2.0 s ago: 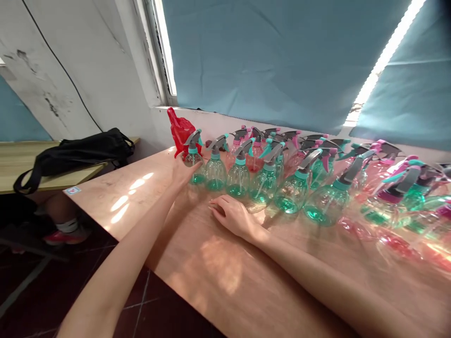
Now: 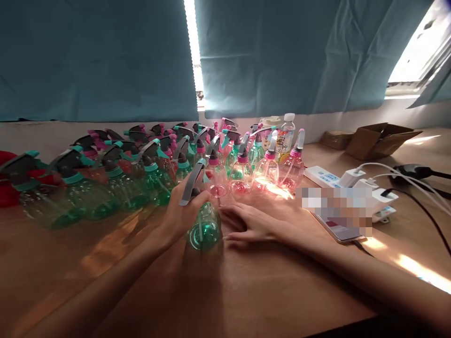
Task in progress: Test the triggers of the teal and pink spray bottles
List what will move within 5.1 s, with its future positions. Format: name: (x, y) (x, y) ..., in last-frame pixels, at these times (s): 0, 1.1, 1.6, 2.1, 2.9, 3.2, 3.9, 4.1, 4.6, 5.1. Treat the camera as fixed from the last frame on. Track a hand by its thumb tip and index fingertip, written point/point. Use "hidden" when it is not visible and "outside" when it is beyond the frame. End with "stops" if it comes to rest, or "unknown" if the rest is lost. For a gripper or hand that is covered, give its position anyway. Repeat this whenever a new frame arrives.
left hand: (208, 193)/(214, 179) (208, 197)/(214, 189) (208, 197)/(216, 187) (213, 194)/(217, 183) (209, 194)/(213, 187) (210, 194)/(212, 188) (211, 193)/(208, 191) (212, 194)/(208, 192) (209, 195)/(205, 197) unknown
right hand: (226, 242)/(217, 213) (222, 223)/(213, 215) stops

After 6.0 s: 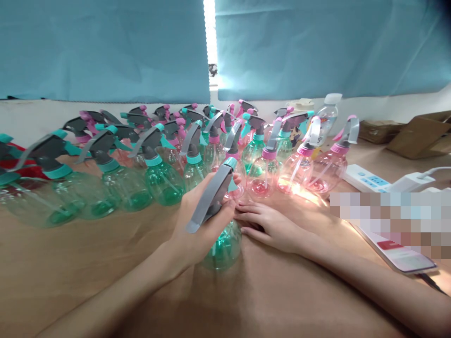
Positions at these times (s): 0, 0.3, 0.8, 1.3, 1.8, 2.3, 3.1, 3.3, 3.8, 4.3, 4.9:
left hand: (231, 203)/(238, 187) (232, 202)/(237, 191) (233, 203)/(237, 189) (233, 203)/(239, 188) (234, 203)/(238, 189) (232, 203)/(228, 205) (228, 202)/(229, 204) (230, 202)/(233, 200) (234, 200)/(224, 204) (232, 202)/(226, 201) (227, 204)/(223, 204)
right hand: (240, 231)/(230, 220) (240, 230)/(230, 220) (241, 231)/(230, 220) (240, 230)/(231, 220) (241, 231)/(230, 220) (240, 231)/(231, 220) (241, 231)/(231, 220) (241, 231)/(230, 221) (241, 231)/(230, 219) (242, 229)/(232, 219) (257, 231)/(246, 218)

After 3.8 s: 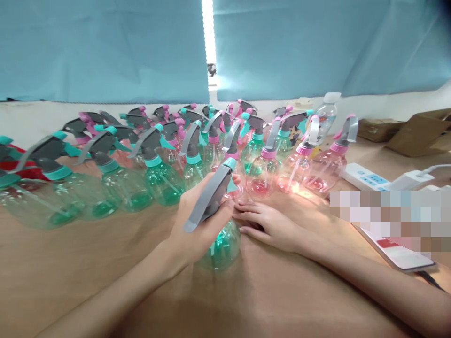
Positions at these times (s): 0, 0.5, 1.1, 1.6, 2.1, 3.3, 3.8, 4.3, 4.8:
left hand: (233, 199)/(224, 204) (231, 201)/(225, 200) (227, 204)/(223, 203) (228, 204)/(219, 205) (228, 204)/(223, 205) (230, 205)/(231, 196) (228, 203)/(233, 200) (231, 206)/(232, 195) (236, 206)/(237, 183)
right hand: (241, 230)/(230, 219) (242, 228)/(232, 218) (257, 230)/(246, 218) stops

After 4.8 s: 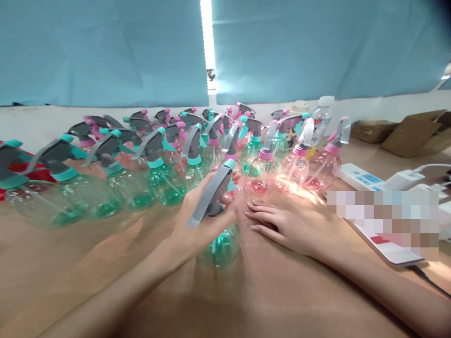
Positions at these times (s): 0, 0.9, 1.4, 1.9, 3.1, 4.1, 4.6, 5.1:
teal spray bottle with grey trigger head: (219, 221) (218, 220) (223, 224) (223, 224) (119, 253) (7, 214) (12, 212) (17, 210)
teal spray bottle with grey trigger head: (31, 192) (31, 192) (31, 192) (31, 192) (31, 192) (35, 209) (49, 204) (32, 215)
left hand: (235, 204)/(235, 182) (234, 210)/(238, 179) (237, 213)/(240, 187) (240, 213)/(238, 188) (70, 280)/(73, 240) outside unknown
right hand: (256, 228)/(245, 216) (256, 227)/(245, 216) (256, 228)/(244, 218) (256, 228)/(245, 218) (98, 327)/(105, 248) outside/(11, 202) (7, 217)/(26, 204) outside/(9, 204)

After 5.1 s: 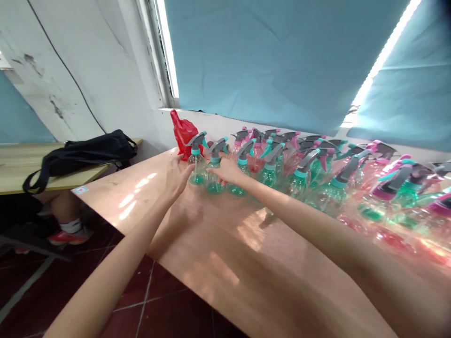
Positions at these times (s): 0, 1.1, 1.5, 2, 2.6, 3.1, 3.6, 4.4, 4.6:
teal spray bottle with grey trigger head: (216, 169) (386, 260) (402, 250) (388, 240) (386, 238) (380, 240) (387, 240) (382, 241) (380, 242)
left hand: (194, 164)/(186, 156) (440, 253)/outside outside (427, 232)/(435, 235) (433, 233)/(437, 209) (422, 236)/(424, 213) (438, 238)/(430, 221) (426, 239)/(423, 221) (424, 242)/(426, 223)
right hand: (204, 170)/(213, 159) (432, 273)/(406, 248) (388, 262)/(371, 241) (375, 254)/(358, 234) (376, 253)/(359, 234) stops

